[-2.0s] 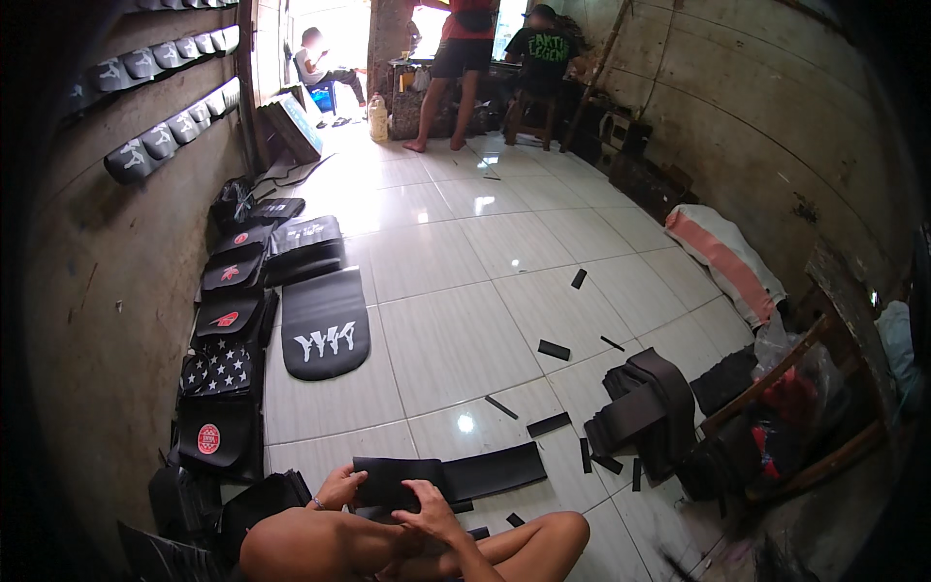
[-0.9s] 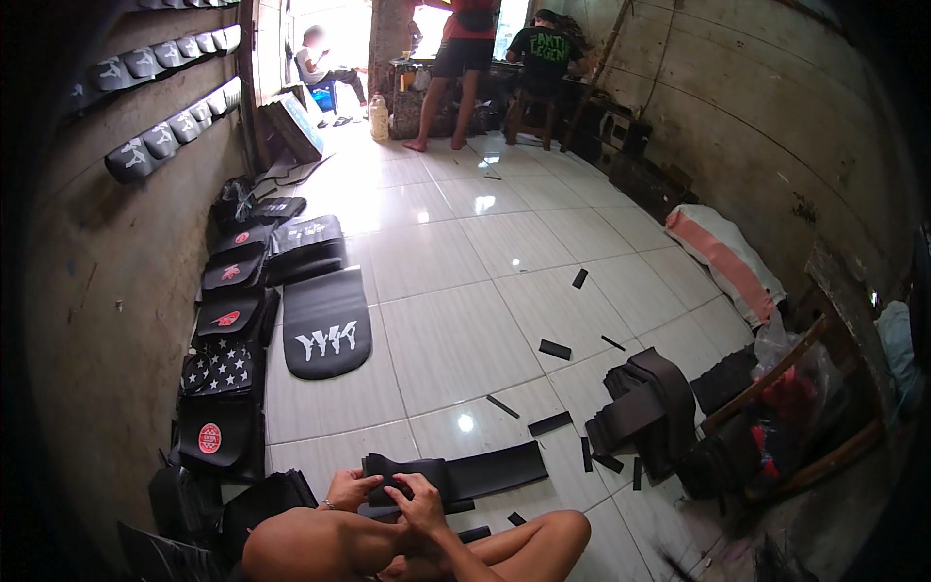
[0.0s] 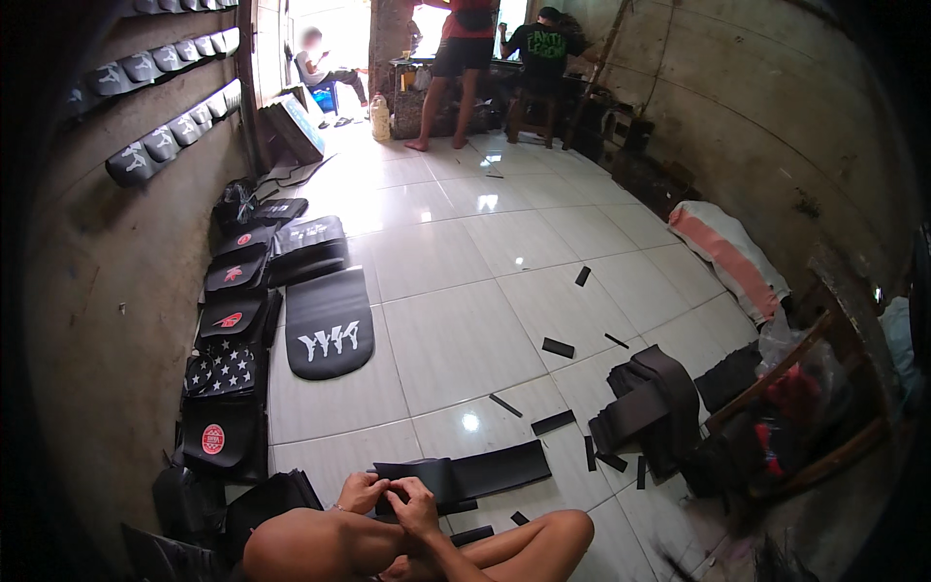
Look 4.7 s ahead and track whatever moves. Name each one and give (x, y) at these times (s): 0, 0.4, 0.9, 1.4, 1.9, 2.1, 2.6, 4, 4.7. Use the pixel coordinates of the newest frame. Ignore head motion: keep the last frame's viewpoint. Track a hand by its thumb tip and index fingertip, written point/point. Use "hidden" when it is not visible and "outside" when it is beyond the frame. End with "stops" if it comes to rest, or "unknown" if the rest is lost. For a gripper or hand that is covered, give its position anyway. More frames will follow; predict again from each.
left hand: (387, 479)/(385, 487) (381, 475)/(380, 481) (378, 478)/(379, 484) (374, 475)/(364, 485) (394, 482)/(398, 482) (380, 479)/(381, 473) (385, 479)/(377, 479) (364, 487)/(355, 487) (365, 490)/(351, 481)
right hand: (388, 489)/(393, 483) (432, 474)/(434, 473) (469, 467)/(473, 465) (534, 464)/(536, 464) (429, 482)/(429, 481) (549, 463)/(550, 463) (452, 474)/(457, 482) (494, 479)/(492, 477) (484, 480)/(483, 479)

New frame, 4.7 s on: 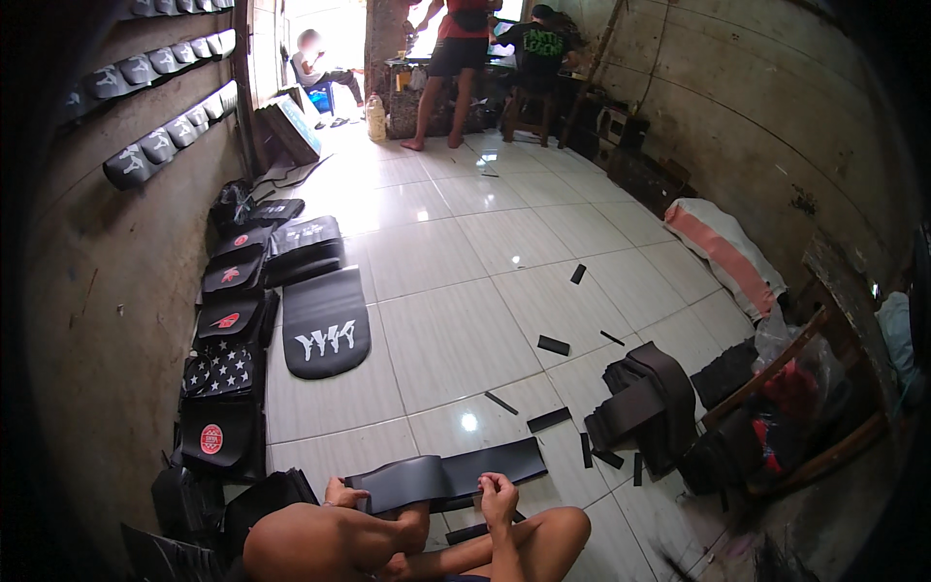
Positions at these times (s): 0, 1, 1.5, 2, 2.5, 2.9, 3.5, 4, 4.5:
left hand: (365, 488)/(352, 480) (367, 477)/(367, 472) (385, 475)/(383, 475) (368, 477)/(368, 479) (388, 482)/(386, 481) (392, 481)/(388, 478) (382, 480)/(374, 463) (386, 483)/(380, 468) (394, 482)/(387, 469)
right hand: (484, 478)/(483, 477) (389, 488)/(397, 476) (390, 479)/(395, 474) (548, 469)/(549, 467) (393, 485)/(401, 479) (395, 486)/(402, 478) (415, 478)/(414, 478) (537, 462)/(537, 463) (398, 485)/(407, 479)

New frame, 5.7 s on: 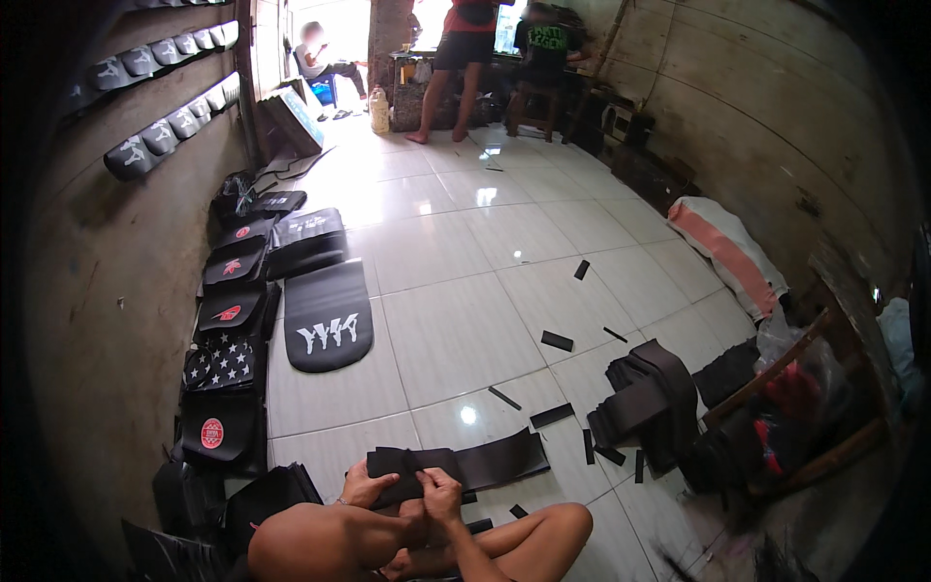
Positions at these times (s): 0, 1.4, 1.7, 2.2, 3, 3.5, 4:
left hand: (397, 477)/(393, 464) (387, 466)/(380, 458) (393, 476)/(395, 476) (383, 465)/(379, 473) (391, 478)/(395, 483) (376, 478)/(378, 461) (407, 481)/(400, 472)
right hand: (420, 473)/(420, 473) (437, 469)/(438, 470) (404, 483)/(409, 474) (448, 470)/(447, 470) (404, 487)/(412, 478) (534, 459)/(523, 460) (407, 488)/(417, 474)

